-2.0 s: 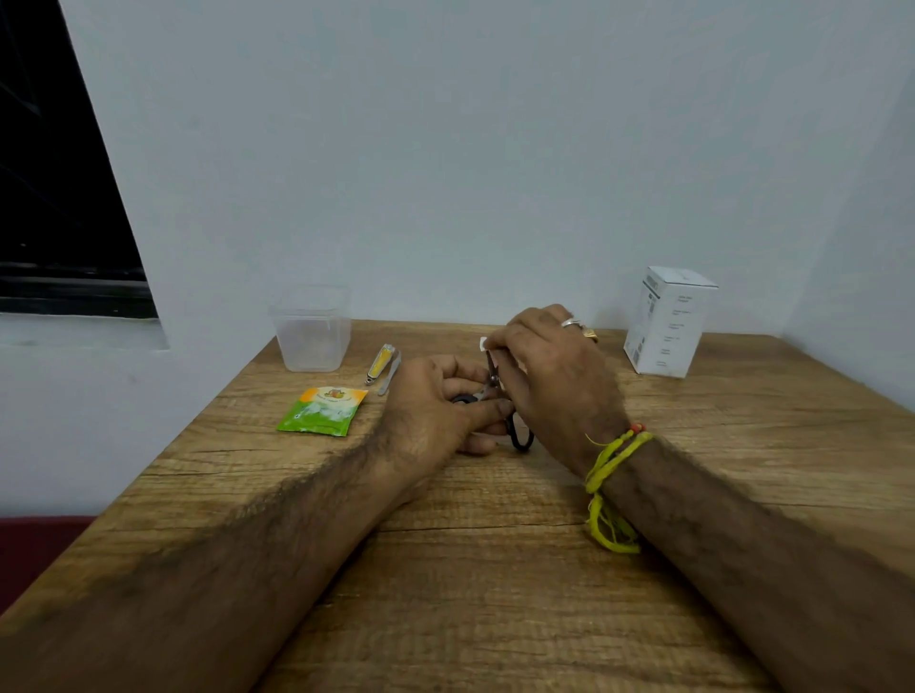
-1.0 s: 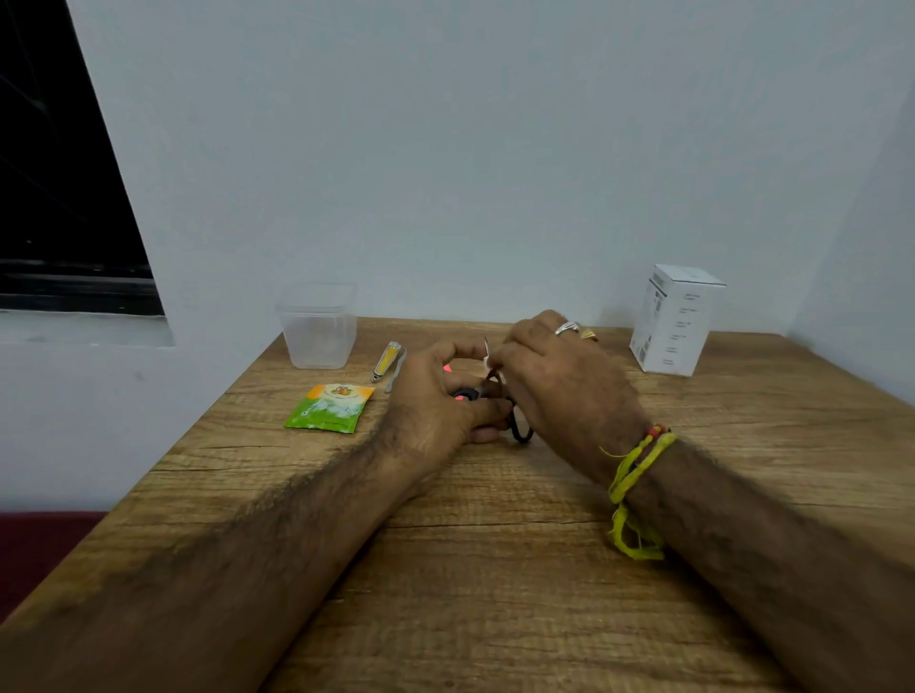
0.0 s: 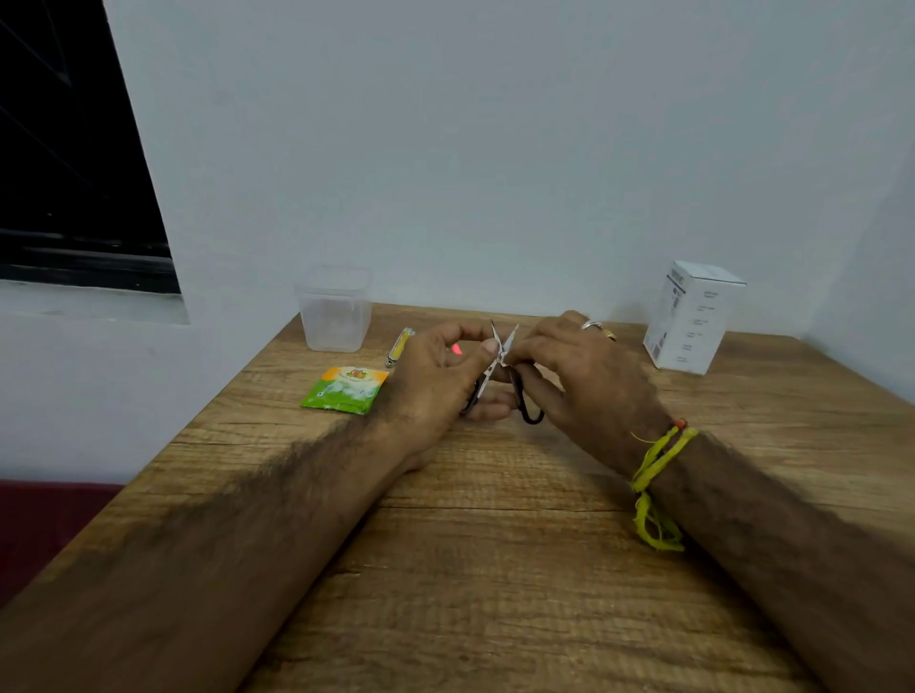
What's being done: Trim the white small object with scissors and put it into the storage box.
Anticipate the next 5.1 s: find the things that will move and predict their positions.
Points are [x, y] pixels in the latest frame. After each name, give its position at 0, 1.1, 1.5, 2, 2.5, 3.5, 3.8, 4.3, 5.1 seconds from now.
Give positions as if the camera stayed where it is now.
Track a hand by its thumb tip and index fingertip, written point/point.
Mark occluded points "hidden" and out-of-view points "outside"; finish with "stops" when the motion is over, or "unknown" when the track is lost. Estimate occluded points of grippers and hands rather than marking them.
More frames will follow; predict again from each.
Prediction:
small black-handled scissors: [500, 367] [497, 372] [496, 378] [490, 383] [495, 380] stops
small white pad: [503, 361] [493, 372] [498, 377] [493, 378] [503, 382] [510, 406] [512, 411] [516, 424] [527, 408]
right hand: [519, 367]/[506, 363] [517, 382]/[499, 370] [519, 382]/[501, 371] [518, 387]/[498, 378] [532, 401]/[514, 394] [528, 412]/[516, 414] [526, 416]/[517, 423] [530, 428]/[516, 433] [535, 408]/[524, 410]

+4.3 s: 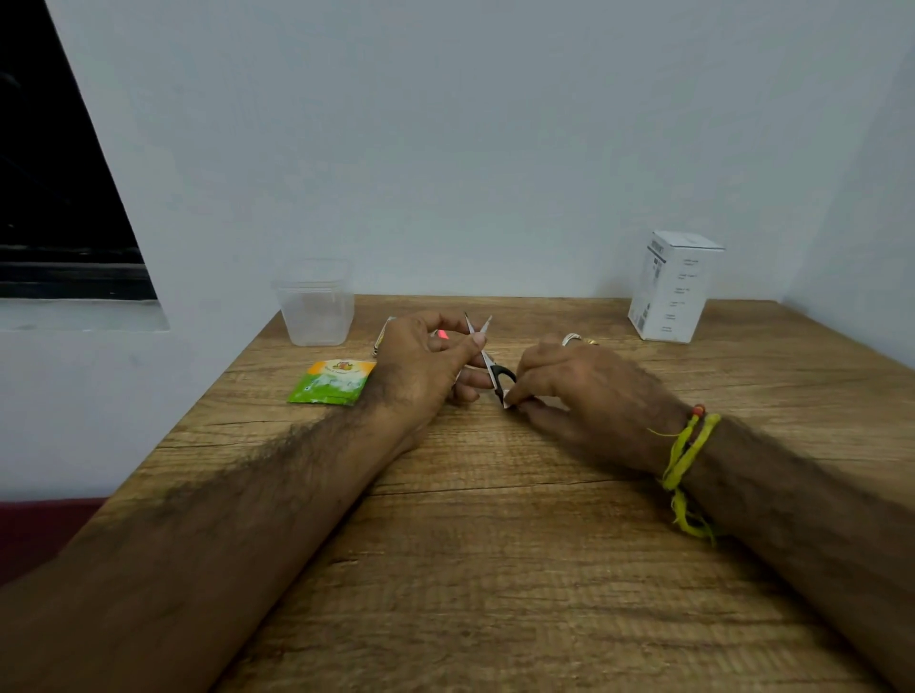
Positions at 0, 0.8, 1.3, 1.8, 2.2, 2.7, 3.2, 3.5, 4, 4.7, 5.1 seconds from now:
small black-handled scissors: [485, 359] [486, 357] [488, 356] [491, 356] [485, 356] [486, 347] [490, 338] [492, 339] [488, 338] [481, 340] [489, 348]
small white pad: [506, 403] [516, 386] hidden hidden hidden [517, 362] [511, 351] [510, 353] hidden hidden hidden
left hand: [482, 337]/[474, 332] [482, 337]/[474, 331] [484, 336]/[475, 330] [485, 338]/[477, 333] [488, 334]/[477, 333] [482, 321]/[470, 323] [478, 314]/[464, 315] [481, 316]/[468, 316] [477, 313]/[465, 315] [474, 314]/[462, 317] [483, 323]/[474, 323]
right hand: [520, 405]/[506, 412] [524, 386]/[513, 389] [517, 372]/[505, 373] [513, 373]/[504, 374] [510, 371]/[501, 374] [525, 358]/[520, 366] [516, 349]/[507, 362] [515, 356]/[510, 366] [519, 363]/[512, 375] [518, 377]/[504, 375] [524, 384]/[507, 395]

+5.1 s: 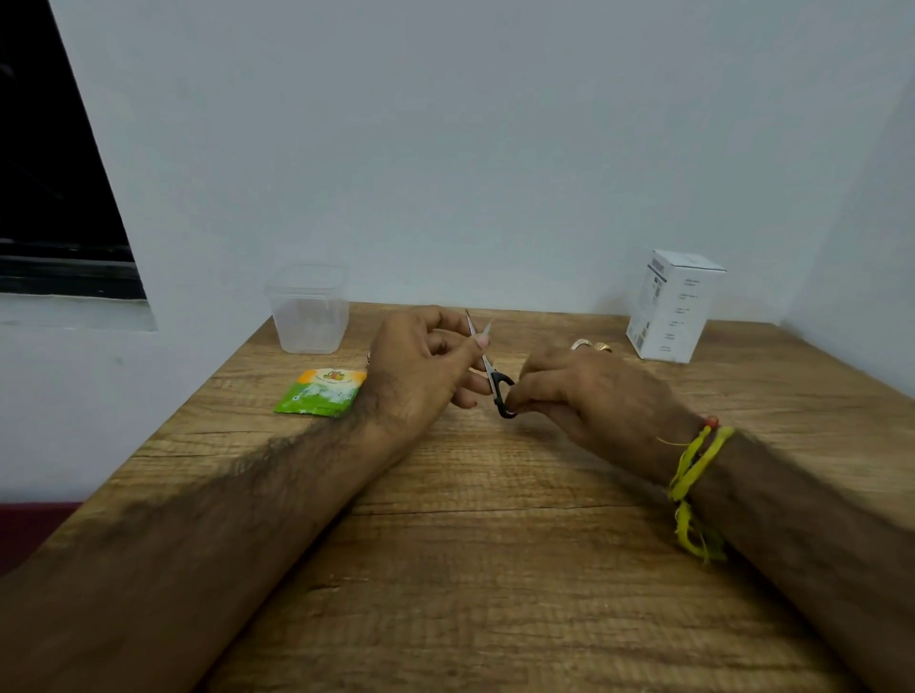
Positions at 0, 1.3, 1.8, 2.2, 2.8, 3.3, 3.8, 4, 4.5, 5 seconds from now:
small black-handled scissors: [486, 363] [472, 351] [503, 342] [497, 342] [484, 340] [491, 340] [508, 343] [507, 344] [507, 345] [519, 344]
small white pad: hidden hidden [523, 361] [516, 358] [537, 346] [524, 359] [527, 360] [524, 361] [524, 363] [534, 363]
left hand: [481, 337]/[471, 336] [469, 324]/[457, 325] [499, 325]/[486, 321] [490, 322]/[474, 320] [472, 318]/[459, 319] [482, 319]/[467, 320] [503, 328]/[486, 328] [502, 328]/[489, 326] [501, 328]/[487, 327] [515, 330]/[501, 330]
right hand: [521, 401]/[503, 411] [503, 396]/[490, 394] [524, 361]/[518, 361] [515, 363]/[515, 363] [545, 341]/[542, 342] [528, 359]/[531, 363] [519, 351]/[522, 360] [522, 350]/[522, 358] [517, 356]/[516, 362] [530, 360]/[533, 368]

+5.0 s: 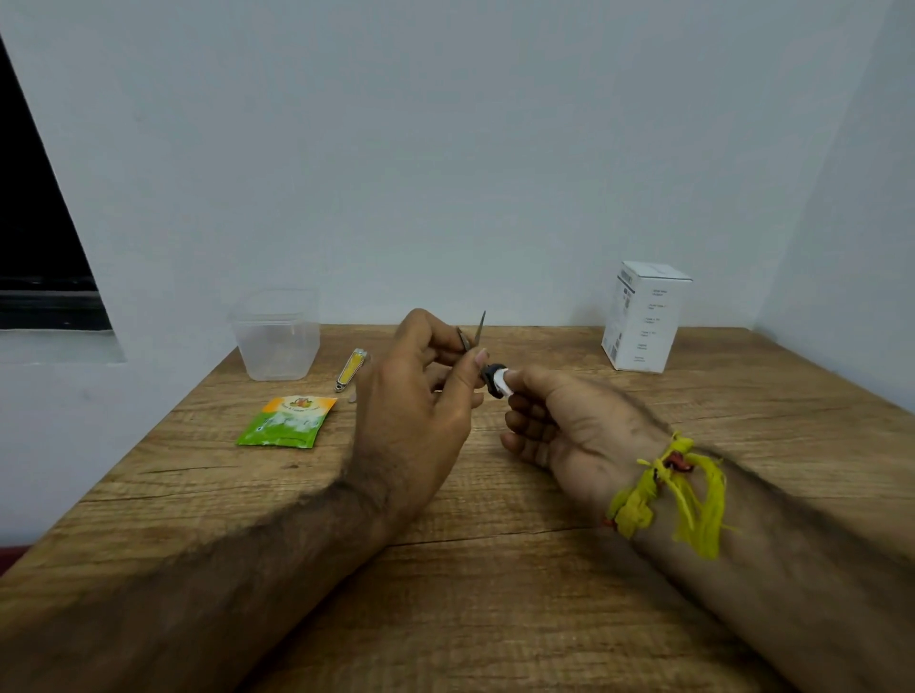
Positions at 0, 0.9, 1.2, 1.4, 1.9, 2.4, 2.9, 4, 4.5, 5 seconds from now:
small black-handled scissors: [482, 364] [461, 385] [466, 393] [462, 395] [478, 414] [475, 416] [479, 416] [494, 410] stops
small white pad: [502, 381] [476, 391] [483, 393] [478, 396] [481, 362] [475, 371] [479, 364] [494, 358] [479, 365] [479, 367]
left hand: [477, 351]/[463, 351] [464, 361]/[456, 362] [463, 380]/[460, 376] [465, 383]/[462, 370] [486, 400]/[479, 389] [484, 400]/[475, 391] [487, 401]/[482, 392] [492, 394]/[479, 375] [480, 381]/[471, 371] [472, 381]/[471, 376]
right hand: [498, 379]/[501, 387] [477, 393]/[481, 395] [485, 397]/[489, 395] [488, 387]/[492, 388] [493, 370]/[489, 362] [489, 380]/[484, 379] [496, 372]/[490, 370] [508, 360]/[500, 352] [492, 374]/[485, 368] [494, 380]/[485, 378]

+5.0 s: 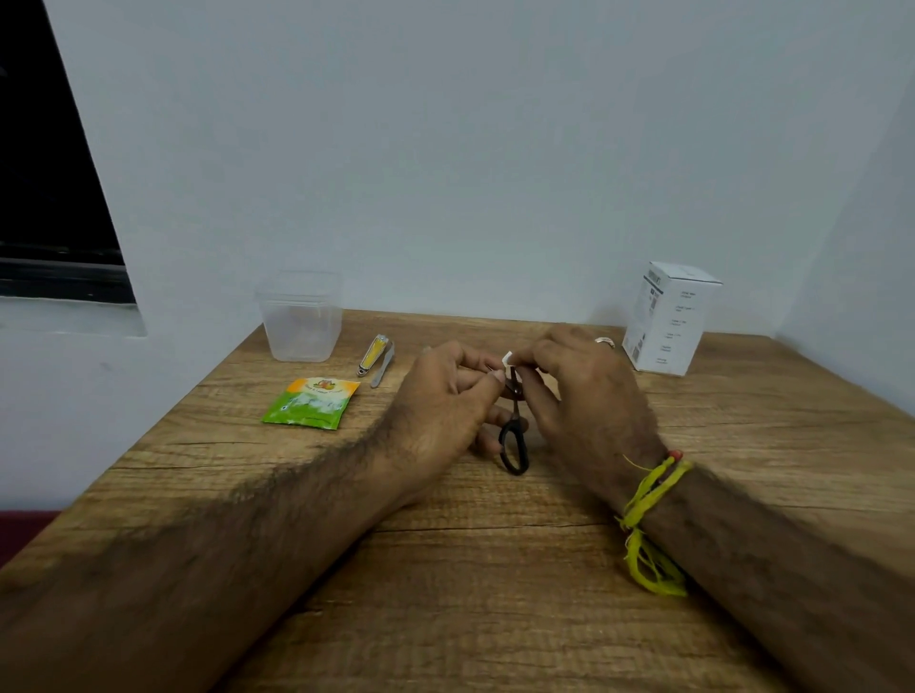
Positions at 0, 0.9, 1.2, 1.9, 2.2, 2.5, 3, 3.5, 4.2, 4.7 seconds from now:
small black-handled scissors: [515, 404] [513, 404] [508, 396] [495, 389] stops
small white pad: [506, 359] [505, 371] [520, 353] [492, 380] [493, 384] [521, 359] [520, 369] [523, 382] [525, 375] [495, 370]
left hand: [499, 372]/[498, 367] [499, 373]/[498, 367] [486, 366]/[487, 364] [482, 369]/[474, 357] [483, 366]/[473, 355] [482, 365]/[475, 355] [485, 369]/[478, 358] [484, 367]/[477, 358] [482, 361]/[475, 354] [486, 357]/[478, 353]
right hand: [520, 373]/[511, 370] [518, 381]/[506, 377] [533, 369]/[524, 362] [511, 388]/[495, 381] [505, 389]/[493, 384] [530, 366]/[528, 352] [523, 383]/[520, 366] [535, 374]/[518, 381] [521, 378]/[518, 368] [508, 378]/[501, 372]

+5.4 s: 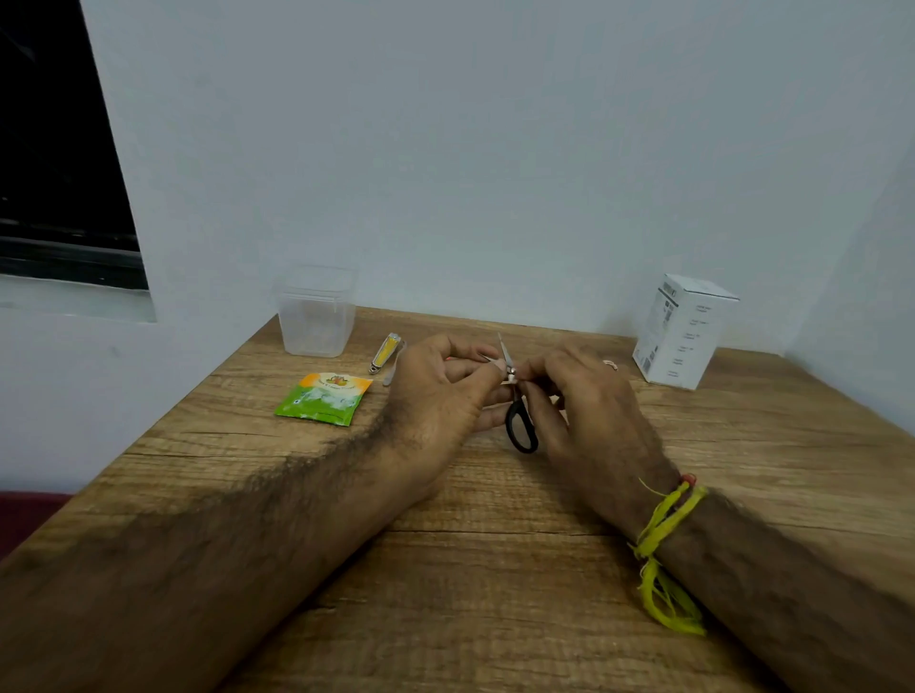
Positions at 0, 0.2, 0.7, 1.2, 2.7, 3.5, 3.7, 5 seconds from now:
small black-handled scissors: [513, 387] [510, 388] [506, 383] [499, 372] [485, 363] [479, 356] [481, 357] [495, 366]
small white pad: [510, 380] [505, 384] [502, 394] [496, 402] [490, 424] [500, 409] [500, 410] [494, 389]
left hand: [500, 365]/[494, 357] [501, 364]/[492, 357] [498, 360]/[487, 355] [488, 356]/[481, 349] [485, 358]/[460, 345] [472, 354]/[461, 343] [475, 356]/[462, 343] [496, 359]/[489, 348]
right hand: [521, 386]/[511, 381] [519, 388]/[511, 384] [517, 395]/[511, 396] [510, 402]/[503, 400] [507, 422]/[498, 420] [509, 410]/[505, 412] [510, 410]/[506, 411] [510, 397]/[506, 393]

